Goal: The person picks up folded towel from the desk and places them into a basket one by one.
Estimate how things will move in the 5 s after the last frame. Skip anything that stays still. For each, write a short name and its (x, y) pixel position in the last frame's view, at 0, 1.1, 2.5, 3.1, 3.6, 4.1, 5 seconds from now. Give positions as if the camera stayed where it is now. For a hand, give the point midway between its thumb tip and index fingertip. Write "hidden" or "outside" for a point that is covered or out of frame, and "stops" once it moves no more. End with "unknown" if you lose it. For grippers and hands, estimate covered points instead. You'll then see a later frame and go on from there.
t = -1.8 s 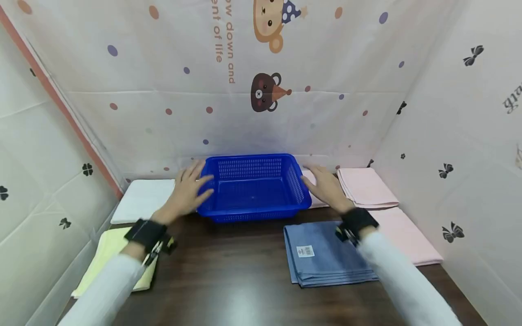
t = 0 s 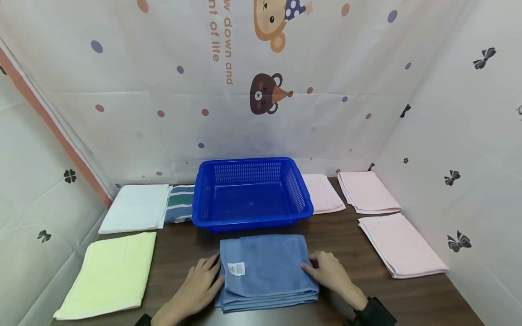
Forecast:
folded blue towel: (267, 271) (255, 277) (249, 190) (248, 199) stops
folded pink towel: (401, 244) (401, 244) (401, 244) (401, 244) (401, 244) (401, 244) (384, 254)
left hand: (225, 273) (217, 275) (212, 176) (218, 178) (214, 186) (201, 188) (198, 191)
right hand: (305, 270) (289, 266) (275, 188) (274, 196) (285, 184) (311, 192) unknown

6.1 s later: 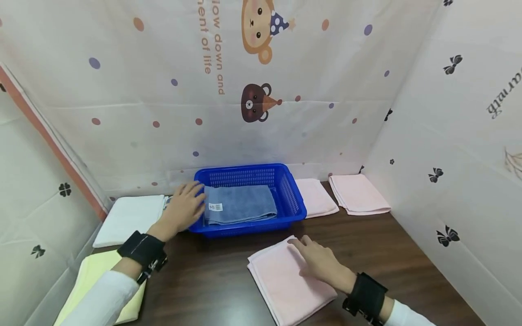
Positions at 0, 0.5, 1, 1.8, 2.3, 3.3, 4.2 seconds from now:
folded pink towel: (291, 282) (276, 278) (255, 282) (258, 282) (256, 284) (255, 229) (264, 200)
left hand: (206, 201) (227, 282) (222, 276) (235, 270) (235, 284) (233, 229) (247, 204)
right hand: (300, 261) (300, 269) (282, 272) (283, 276) (280, 277) (283, 215) (287, 192)

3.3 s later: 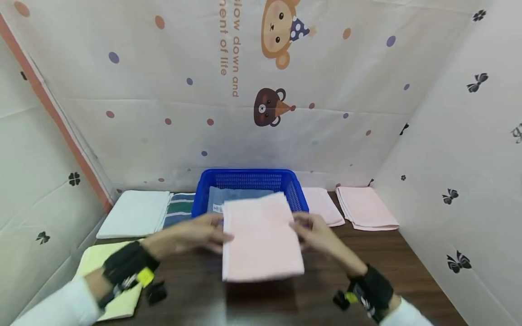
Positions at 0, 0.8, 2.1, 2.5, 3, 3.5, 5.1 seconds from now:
folded pink towel: (261, 237) (273, 201) (276, 209) stops
folded pink towel: (323, 206) (323, 206) (323, 206) (323, 206) (323, 206) (323, 209) (302, 286)
left hand: (238, 235) (252, 209) (205, 189) (201, 196) (201, 197) (201, 196) (217, 271)
right hand: (289, 224) (294, 199) (303, 193) (306, 198) (308, 199) (322, 227) (316, 282)

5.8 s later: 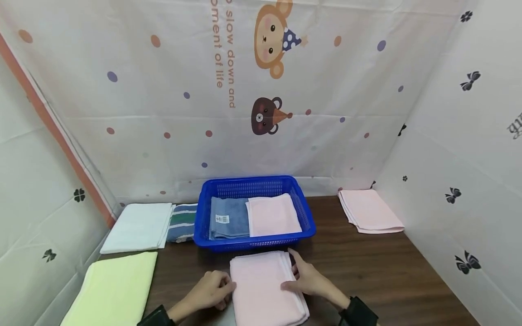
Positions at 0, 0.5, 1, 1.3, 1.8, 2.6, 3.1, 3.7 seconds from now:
folded pink towel: (266, 290) (263, 290) (261, 292) (256, 294) (251, 297) (245, 295) (239, 214) (232, 207)
left hand: (234, 293) (235, 295) (232, 293) (228, 290) (223, 293) (220, 285) (213, 208) (212, 199)
right hand: (289, 270) (283, 274) (282, 273) (283, 275) (282, 284) (271, 289) (264, 213) (254, 203)

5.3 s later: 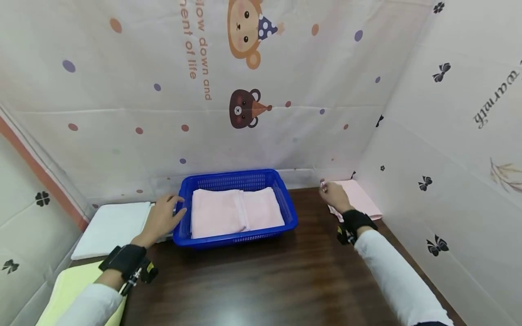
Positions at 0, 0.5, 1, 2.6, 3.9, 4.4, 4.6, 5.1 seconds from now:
folded pink towel: (357, 199) (347, 203) hidden (265, 286) (246, 292) (245, 294) (245, 295) (242, 297)
right hand: (323, 192) (336, 218) unknown

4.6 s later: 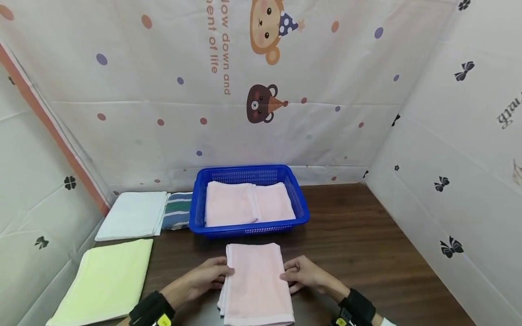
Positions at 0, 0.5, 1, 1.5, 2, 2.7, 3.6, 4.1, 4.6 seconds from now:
folded pink towel: (257, 284) (254, 285) (255, 285) (258, 216) (262, 185) (267, 198) stops
folded yellow towel: (106, 281) (106, 281) (106, 281) (106, 281) (106, 281) (106, 281) (106, 281) (115, 280) (163, 280)
left hand: (237, 271) (225, 279) (232, 281) (232, 215) (242, 184) (251, 199) (140, 217) (104, 266) unknown
right hand: (280, 278) (278, 278) (278, 275) (286, 206) (285, 180) (287, 190) (293, 218) (299, 219) (297, 234)

